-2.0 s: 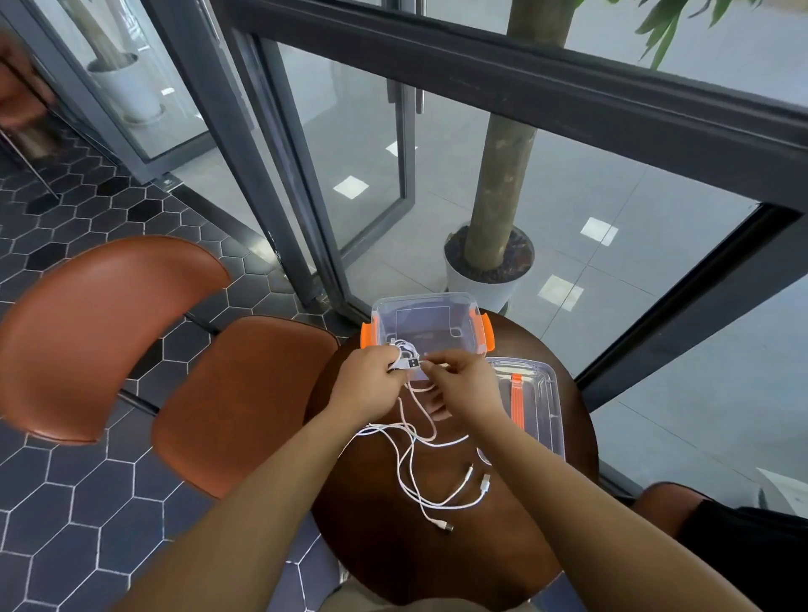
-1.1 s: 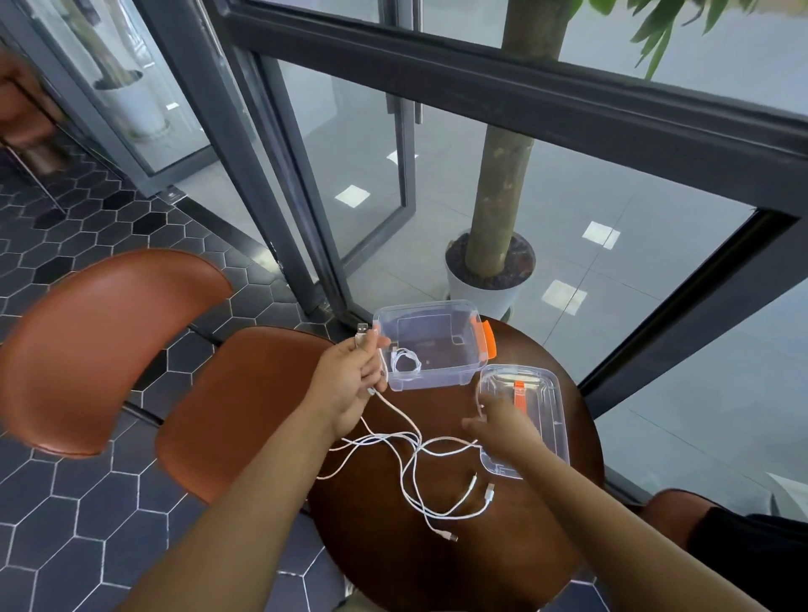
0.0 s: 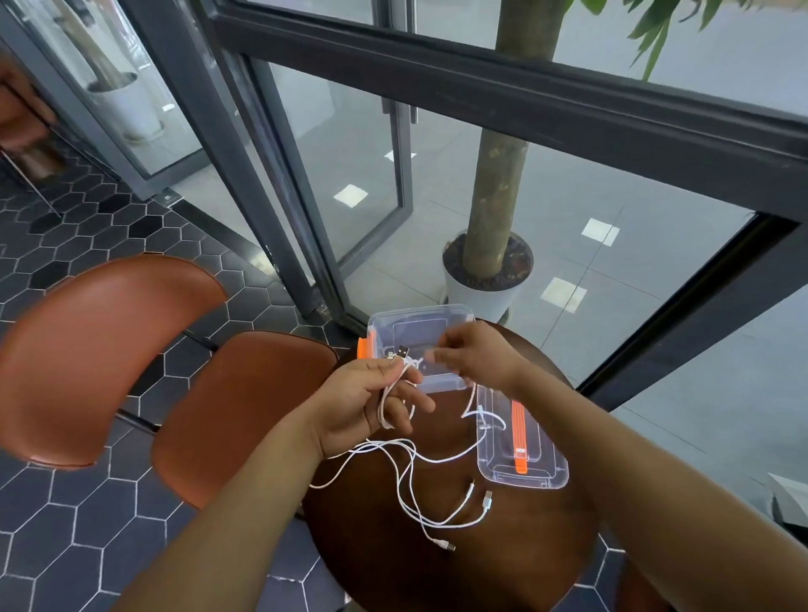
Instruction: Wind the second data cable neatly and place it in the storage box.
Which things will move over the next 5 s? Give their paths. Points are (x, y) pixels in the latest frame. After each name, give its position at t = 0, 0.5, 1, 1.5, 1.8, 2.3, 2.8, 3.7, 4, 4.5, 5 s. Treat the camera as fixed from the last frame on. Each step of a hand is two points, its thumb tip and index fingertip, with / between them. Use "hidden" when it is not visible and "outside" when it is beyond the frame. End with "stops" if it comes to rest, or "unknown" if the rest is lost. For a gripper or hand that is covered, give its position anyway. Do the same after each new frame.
white data cable: (407, 376) (399, 383) (391, 348) (422, 366) (421, 352) (409, 361) (412, 362) (429, 363) (439, 367) (456, 362) (442, 375)
left hand: (401, 363)/(420, 385) (399, 345)/(426, 359) (367, 310)/(385, 314) (412, 328)/(422, 347) (428, 347)/(433, 373) (407, 333)/(430, 346) (408, 330)/(422, 344) (417, 342)/(421, 355) (420, 355)/(433, 376) (438, 355)/(455, 377) (429, 359)/(437, 379)
right hand: (429, 353)/(443, 365) (404, 344)/(408, 349) (414, 379)/(414, 390) (457, 376)/(464, 392) (440, 333)/(445, 354) (423, 365)/(415, 361) (430, 377)/(423, 387) (442, 369)/(444, 368) (456, 370)/(460, 369) (471, 384)/(464, 384) (462, 367)/(463, 352)

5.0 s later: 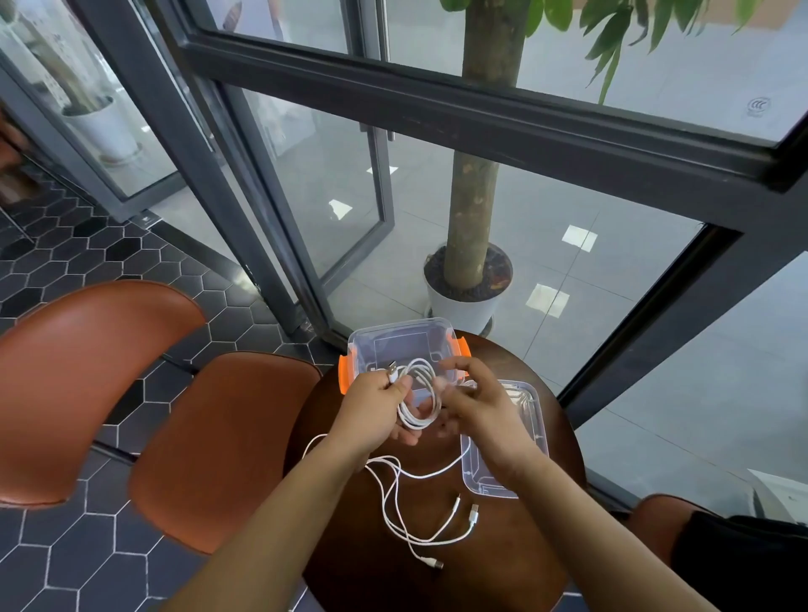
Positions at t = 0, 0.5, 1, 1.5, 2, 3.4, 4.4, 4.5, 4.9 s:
white data cable: (418, 392) (424, 395) (422, 398) (434, 386) (436, 410) (436, 421) (423, 411) stops
left hand: (406, 376)/(414, 396) (414, 380)/(423, 390) (413, 383)/(420, 392) (422, 386)/(429, 396) (423, 394)/(419, 417) (433, 413)/(431, 380) (417, 394)/(417, 399) (419, 393)/(428, 398) (406, 386)/(433, 393)
right hand: (436, 384)/(437, 369) (439, 400)/(444, 375) (432, 390)/(433, 386) (484, 373)/(470, 373) (438, 403)/(419, 406) (442, 396)/(437, 390) (429, 404)/(438, 394) (432, 401)/(437, 392) (442, 398)/(444, 393)

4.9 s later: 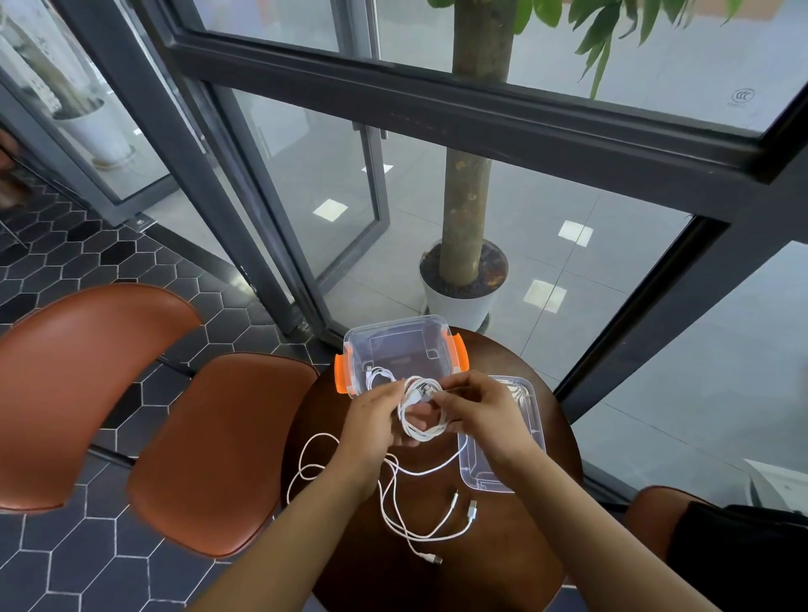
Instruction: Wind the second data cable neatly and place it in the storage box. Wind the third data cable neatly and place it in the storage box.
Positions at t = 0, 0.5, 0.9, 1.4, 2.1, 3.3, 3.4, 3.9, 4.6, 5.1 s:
white data cable: (422, 409) (421, 413) (416, 413) (402, 417) (418, 368) (409, 369) stops
left hand: (400, 383)/(427, 390) (407, 403)/(417, 400) (398, 395)/(415, 395) (380, 398)/(397, 398) (367, 361)/(353, 339) (364, 361)/(357, 324) (369, 361)/(356, 325) (381, 364)/(358, 324) (381, 370)/(365, 338) (362, 480)/(354, 451)
right hand: (437, 395)/(438, 390) (439, 401)/(435, 397) (436, 402)/(430, 397) (417, 405)/(415, 407) (431, 362)/(431, 363) (426, 361)/(422, 356) (425, 367)/(421, 360) (410, 365)/(409, 359) (412, 353)/(410, 349) (402, 472)/(410, 480)

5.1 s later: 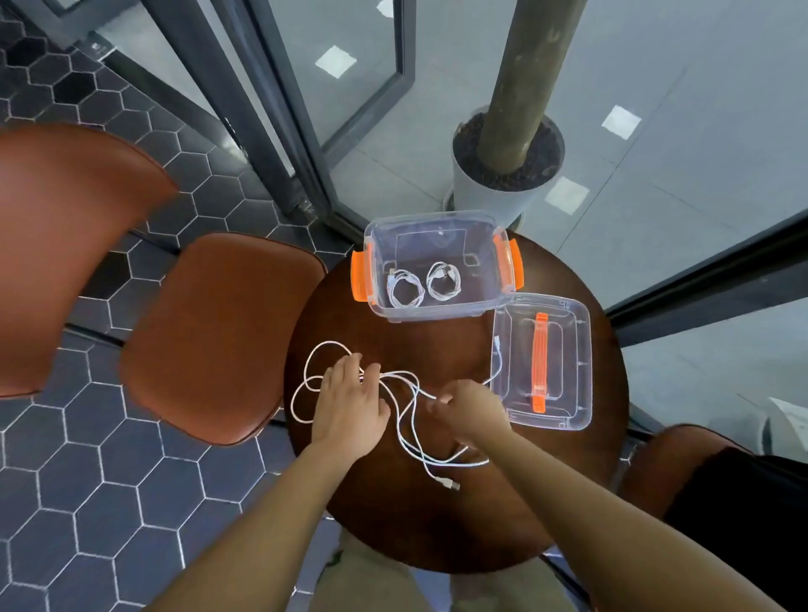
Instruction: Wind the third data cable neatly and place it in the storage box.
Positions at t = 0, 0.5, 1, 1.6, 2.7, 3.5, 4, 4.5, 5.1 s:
white data cable: (415, 409) (415, 406) (421, 399) (424, 331) (481, 310) (484, 306) (520, 315) (657, 364) (536, 387)
white data cable: (331, 382) (338, 386) (352, 380) (378, 436) (364, 406) (369, 394) (348, 400) (379, 420) outside
left hand: (378, 403)/(370, 369) (376, 415)/(371, 377) (402, 380)/(405, 346) (364, 383)/(373, 379) (340, 388)/(343, 395) (334, 373)/(335, 367) (309, 375)/(329, 365) (359, 371)/(369, 369) (434, 353)/(446, 351)
right hand: (428, 401)/(435, 408) (421, 407)/(417, 411) (423, 373)/(413, 378) (497, 275)/(528, 258) outside (610, 101)/(595, 45) (807, 223)/(750, 230) (612, 279)/(597, 267) (511, 309)/(514, 301)

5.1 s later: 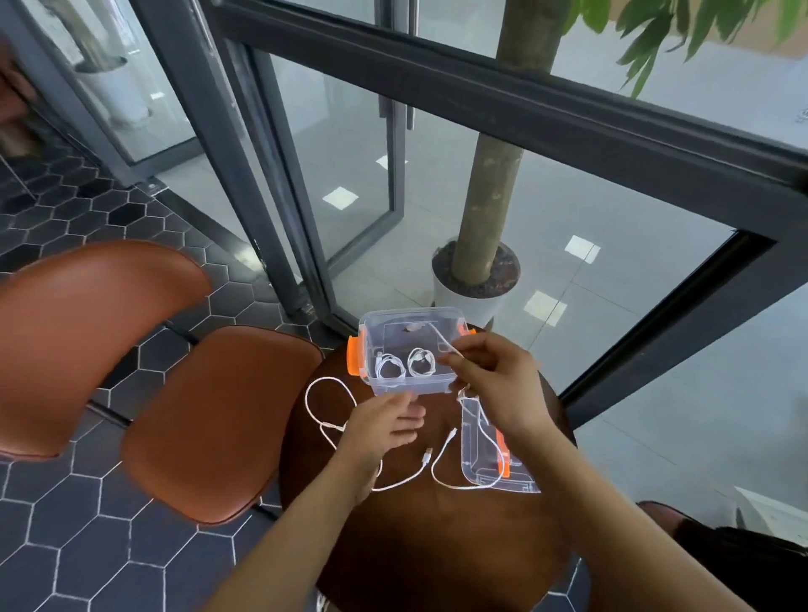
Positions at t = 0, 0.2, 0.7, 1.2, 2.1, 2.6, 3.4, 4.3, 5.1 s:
white data cable: (480, 423) (439, 418) (418, 423) (432, 388) (393, 372) (402, 393) (400, 368) (386, 363) (401, 372)
left hand: (406, 395)/(415, 398) (393, 362)/(422, 366) (377, 351)/(408, 346) (405, 371)/(433, 390) (359, 307)/(387, 296) (410, 372)/(426, 397) (389, 328)/(421, 341) (388, 326)/(410, 351) (399, 337)/(430, 348)
right hand: (451, 356)/(453, 352) (429, 403)/(414, 394) (415, 428)/(418, 446) (428, 352)/(436, 363) (410, 411)/(416, 433) (428, 318)/(440, 342) (414, 367)/(413, 360) (445, 354)/(452, 368) (418, 338)/(409, 353)

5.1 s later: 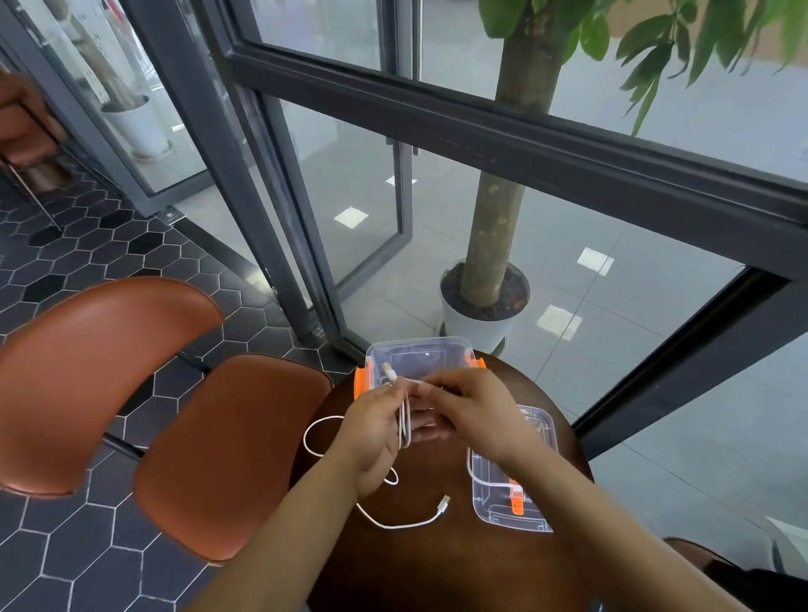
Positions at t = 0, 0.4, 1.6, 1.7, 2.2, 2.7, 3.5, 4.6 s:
white data cable: (404, 416) (392, 400) (401, 419) (402, 416) (394, 383) (419, 387) (442, 371) (454, 362)
left hand: (402, 379)/(434, 390) (371, 356)/(398, 360) (403, 384)/(426, 401) (399, 373)/(425, 389) (397, 357)/(406, 369) (423, 381)/(415, 401) (443, 357)/(446, 388) (440, 357)/(453, 359)
right hand: (420, 382)/(412, 397) (414, 437)/(406, 432) (425, 391)/(416, 399) (421, 397)/(422, 406) (430, 413)/(416, 440) (437, 409)/(423, 405) (455, 374)/(441, 374) (512, 383)/(500, 366)

